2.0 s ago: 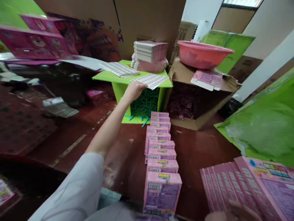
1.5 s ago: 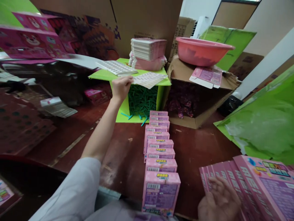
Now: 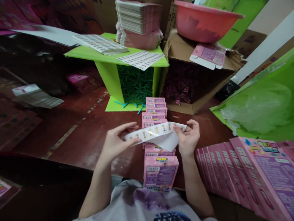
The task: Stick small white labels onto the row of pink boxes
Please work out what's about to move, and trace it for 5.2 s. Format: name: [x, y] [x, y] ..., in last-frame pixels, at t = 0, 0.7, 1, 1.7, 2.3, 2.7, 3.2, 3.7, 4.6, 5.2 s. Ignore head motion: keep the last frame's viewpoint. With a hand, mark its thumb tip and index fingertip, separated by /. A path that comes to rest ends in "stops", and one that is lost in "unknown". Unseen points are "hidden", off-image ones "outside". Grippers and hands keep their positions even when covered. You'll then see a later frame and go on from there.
white label sheet: [156, 133] [163, 131] [165, 132] [157, 139] [162, 132] [162, 133] [161, 134] [160, 133] [127, 119] [124, 130]
left hand: [141, 138]/[137, 124] [141, 122]/[150, 122] [163, 142]/[168, 122] [159, 132]/[155, 126] [144, 122]/[141, 124] [141, 116]/[139, 121] [142, 117]/[143, 119] [137, 115]/[139, 118] [112, 120]/[110, 119] [111, 131]/[108, 131]
right hand: [173, 126]/[183, 123] [179, 124]/[180, 124] [177, 124]/[177, 122] [179, 123]/[179, 125] [186, 123]/[187, 126] [187, 124]/[188, 127] [184, 126]/[186, 128] [182, 123]/[183, 125] [176, 113]/[176, 113] [164, 137]/[165, 128]

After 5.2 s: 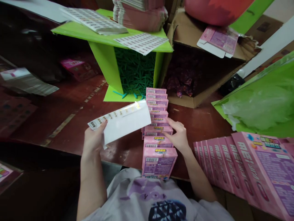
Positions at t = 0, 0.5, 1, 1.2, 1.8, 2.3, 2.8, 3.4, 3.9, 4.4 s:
white label sheet: [123, 121] [133, 132] [117, 128] [121, 129] [128, 130] [109, 135] [124, 133] [124, 133] [124, 131] [124, 130]
left hand: [109, 121]/[106, 121] [116, 122]/[114, 121] [101, 126]/[98, 125] [105, 124]/[101, 124] [110, 123]/[107, 123] [91, 132]/[87, 132] [105, 124]/[103, 124] [106, 124]/[104, 123] unknown
right hand: [164, 129]/[165, 120] [153, 117]/[152, 118] [161, 123]/[161, 119] [163, 115]/[162, 109] [157, 115]/[155, 114] [161, 110]/[159, 105] [132, 119]/[132, 119] [132, 119]/[131, 119] [157, 104]/[158, 103] [145, 106]/[144, 101]

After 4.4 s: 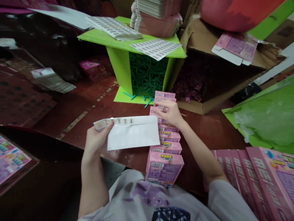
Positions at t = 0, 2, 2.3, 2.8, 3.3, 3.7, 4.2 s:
white label sheet: [131, 131] [135, 132] [141, 134] [142, 132] [140, 134] [140, 129] [141, 128]
left hand: [114, 123]/[111, 123] [121, 122]/[118, 123] [127, 120]/[125, 120] [129, 123]/[129, 121] [127, 120]/[125, 122] stops
right hand: [154, 110]/[152, 104] [167, 99]/[167, 94] [140, 119]/[139, 117] [143, 119]/[142, 120] [138, 121]/[137, 124] [165, 97]/[167, 94] [161, 93]/[160, 87]

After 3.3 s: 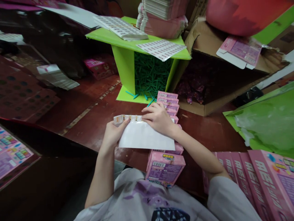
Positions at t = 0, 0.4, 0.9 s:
right hand: [142, 120]/[141, 122] [168, 97]/[170, 95] [164, 93]/[164, 87]

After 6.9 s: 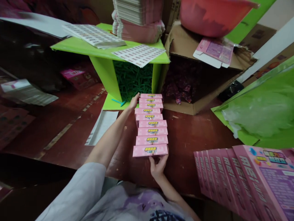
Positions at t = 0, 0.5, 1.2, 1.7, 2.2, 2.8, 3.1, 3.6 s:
row of pink boxes: [151, 123] [150, 134] stops
right hand: [150, 157]/[165, 146] [156, 171]/[169, 156] [151, 128]/[147, 129] [151, 131]/[151, 133] [152, 131]/[150, 132] [151, 129]/[148, 130] [151, 127]/[151, 131] [150, 128]/[148, 131]

